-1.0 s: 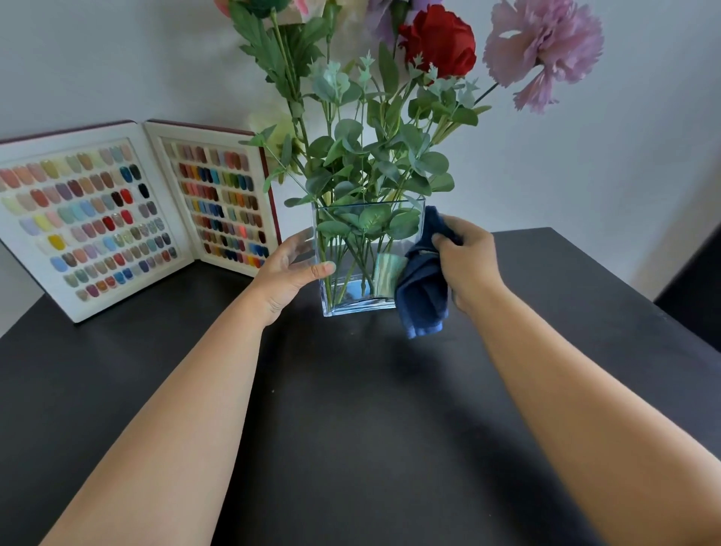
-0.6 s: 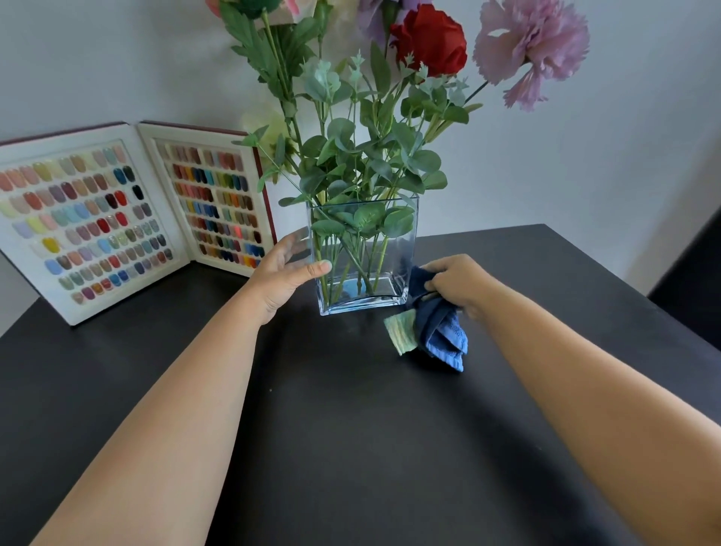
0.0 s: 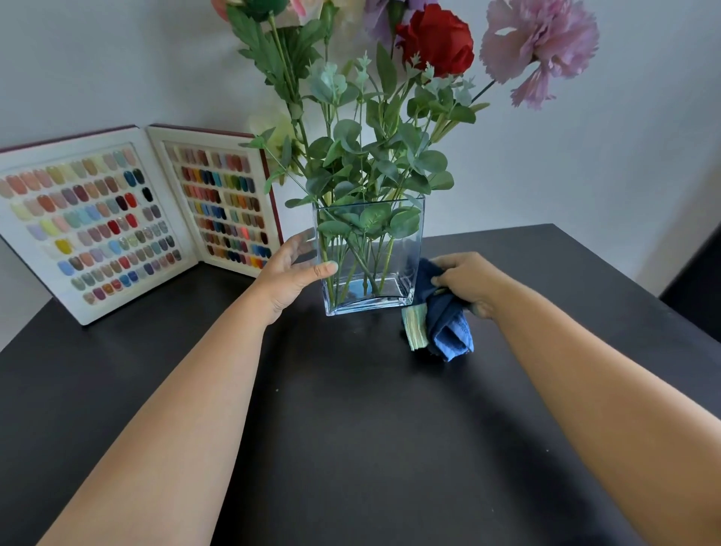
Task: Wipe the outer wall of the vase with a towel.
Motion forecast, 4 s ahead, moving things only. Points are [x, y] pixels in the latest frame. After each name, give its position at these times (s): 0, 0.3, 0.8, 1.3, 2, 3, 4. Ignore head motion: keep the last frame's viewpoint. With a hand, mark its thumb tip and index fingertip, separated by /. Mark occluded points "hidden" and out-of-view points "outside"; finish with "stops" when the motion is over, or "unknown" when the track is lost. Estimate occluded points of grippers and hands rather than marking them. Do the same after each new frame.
blue towel with green tag: [444, 315] [426, 279] [396, 248] [381, 255] [370, 282] [352, 343] outside
left hand: [337, 265]/[326, 233] [340, 266]/[325, 232] [337, 267]/[325, 233] [335, 266]/[322, 232] [332, 264]/[321, 233] [283, 311]/[306, 270] outside
right hand: [437, 285]/[417, 273] [442, 243]/[432, 221] [408, 266]/[384, 240] [401, 239]/[374, 222] [385, 255]/[364, 242] [352, 315]/[324, 315] outside

